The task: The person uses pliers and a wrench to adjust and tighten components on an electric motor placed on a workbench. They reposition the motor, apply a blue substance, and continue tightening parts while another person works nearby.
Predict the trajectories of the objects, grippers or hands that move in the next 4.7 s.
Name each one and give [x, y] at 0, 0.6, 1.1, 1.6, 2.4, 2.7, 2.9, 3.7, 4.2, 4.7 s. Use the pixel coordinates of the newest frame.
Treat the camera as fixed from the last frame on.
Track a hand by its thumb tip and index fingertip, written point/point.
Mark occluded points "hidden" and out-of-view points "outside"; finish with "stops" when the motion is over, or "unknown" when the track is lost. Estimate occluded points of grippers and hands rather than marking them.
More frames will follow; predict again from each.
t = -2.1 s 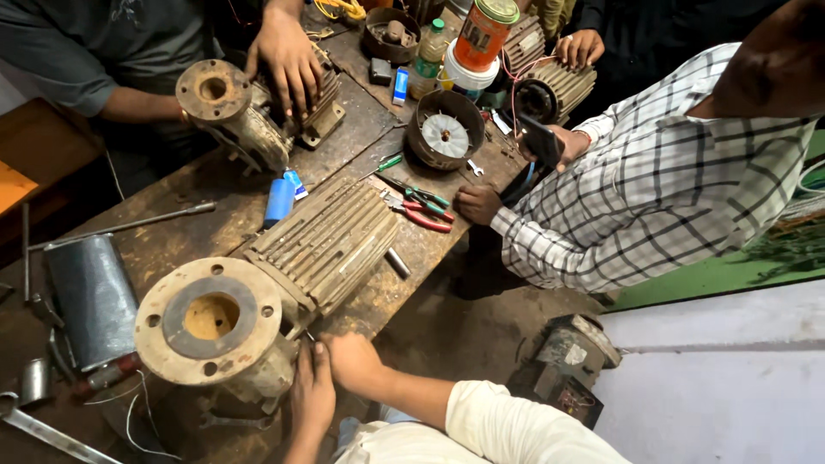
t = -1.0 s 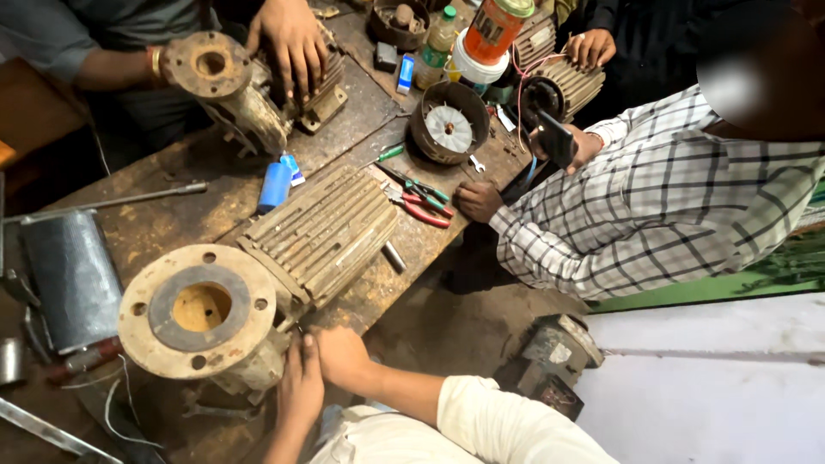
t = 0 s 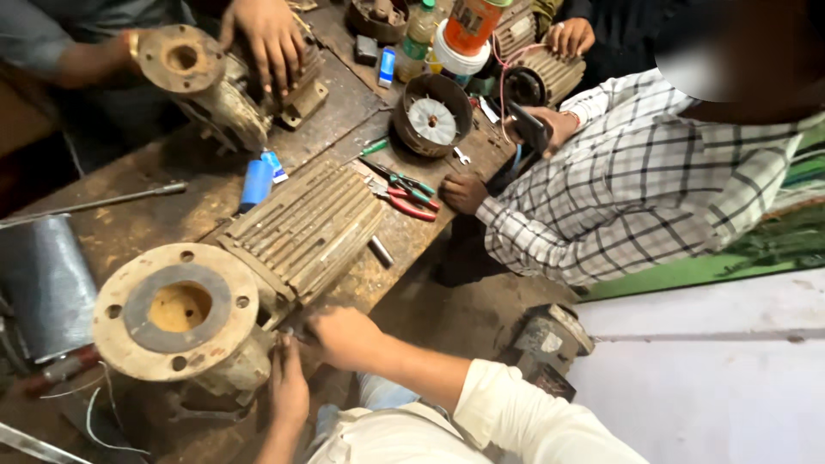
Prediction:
right hand: [305, 340]/[304, 329] [295, 339]/[299, 330] [292, 344]/[296, 339] [298, 348]/[300, 339] [298, 338]/[306, 333] [314, 348]/[318, 339] [301, 348]/[307, 342] [284, 346]/[290, 336] [301, 335]/[301, 330] [292, 339]/[294, 330]

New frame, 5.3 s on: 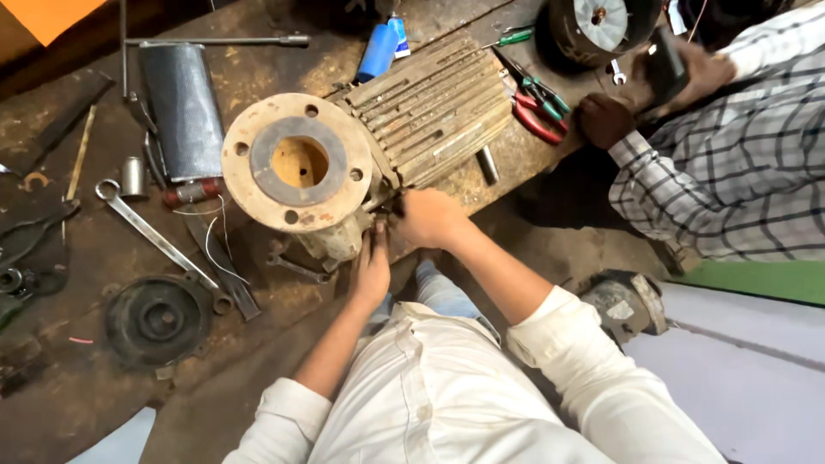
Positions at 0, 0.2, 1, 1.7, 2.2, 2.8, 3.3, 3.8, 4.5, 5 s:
small metal ring wrench: [393, 208] [389, 222] [397, 209] [384, 216] [400, 238] [423, 199] [376, 113] [360, 116] [356, 116] [353, 116]
left hand: [384, 234]/[376, 216] [383, 231]/[374, 223] [383, 233]/[373, 225] [387, 230]/[377, 217] [383, 230]/[378, 217] [373, 209]/[366, 202] [378, 208]/[365, 194] [371, 206]/[356, 193] stops
right hand: [391, 222]/[405, 220] [390, 234]/[398, 232] [392, 220]/[410, 219] [379, 222]/[383, 214] [400, 240]/[404, 233] [440, 209]/[434, 192] [392, 125]/[382, 106] [384, 135]/[374, 111] [380, 136]/[370, 112] [378, 137]/[372, 119]

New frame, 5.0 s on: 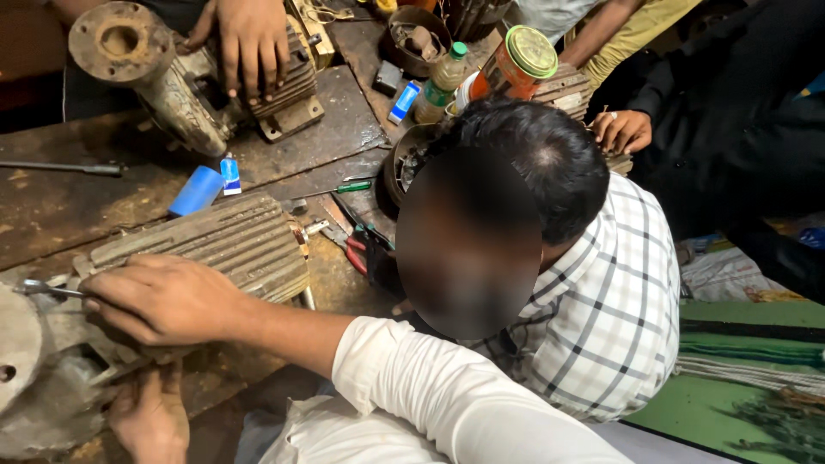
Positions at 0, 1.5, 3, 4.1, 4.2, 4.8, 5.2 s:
small metal ring wrench: [62, 291] [66, 287] [68, 281] stops
left hand: [147, 365]/[128, 343] [149, 357]/[129, 340] [147, 362]/[153, 357] [146, 362]/[148, 351] [155, 360]/[153, 348] [146, 365]/[144, 355] [147, 363]/[154, 361]

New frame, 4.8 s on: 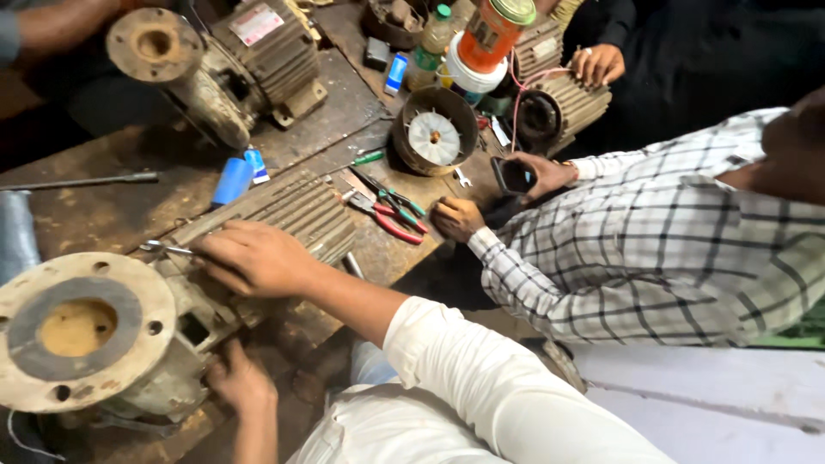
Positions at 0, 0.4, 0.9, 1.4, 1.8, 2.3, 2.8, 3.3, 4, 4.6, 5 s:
small metal ring wrench: [177, 250] [177, 249] [179, 247] [180, 246] [240, 309] [242, 326] [213, 249] [200, 299] [194, 302] [194, 310] [194, 300]
left hand: [229, 333]/[222, 328] [229, 332]/[231, 331] [229, 329]/[231, 328] [228, 326]/[218, 333] [227, 327]/[227, 326] [228, 331]/[235, 335] [231, 329]/[227, 327] [237, 324]/[234, 328] [233, 330]/[230, 328] [247, 337]/[235, 320] [239, 331]/[224, 320]
right hand: [210, 270]/[199, 247] [209, 267]/[203, 246] [211, 266]/[197, 241] [201, 255]/[196, 240] [257, 318]/[256, 304] [258, 352]/[266, 331] [240, 283]/[234, 239] [226, 339]/[207, 312] stops

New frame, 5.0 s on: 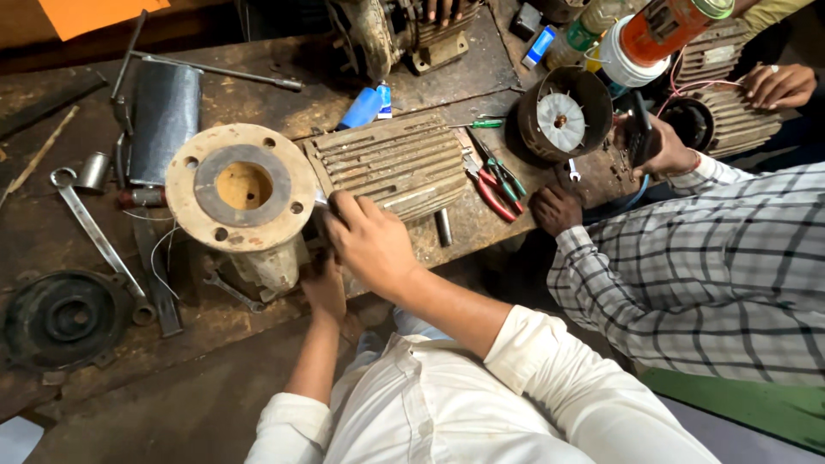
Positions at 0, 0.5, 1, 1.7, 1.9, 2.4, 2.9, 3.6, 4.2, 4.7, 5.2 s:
small metal ring wrench: [322, 202] [317, 213] [322, 226] [502, 216] [492, 213] [473, 210] [465, 206] [460, 203] [454, 223] [520, 199] [563, 172]
thin curved wire strip: hidden hidden hidden hidden hidden hidden hidden hidden [419, 259] [437, 229] [405, 248]
left hand: [336, 246]/[326, 232] [336, 252]/[329, 236] [333, 250]/[319, 232] [325, 242]/[312, 233] [323, 246]/[320, 248] [349, 236]/[332, 252] [348, 231]/[328, 230] [356, 229]/[338, 218] [413, 260]/[409, 251] [454, 228]/[445, 227] [393, 260]/[382, 252]
right hand: [336, 244]/[328, 219] [333, 246]/[330, 231] [327, 261]/[324, 240] [483, 214]/[487, 211] [484, 211]/[486, 206] [465, 221]/[465, 215] [462, 217]/[462, 210] [458, 215]/[463, 207] [456, 235]/[449, 221] [511, 200]/[514, 192] [558, 178]/[568, 164]

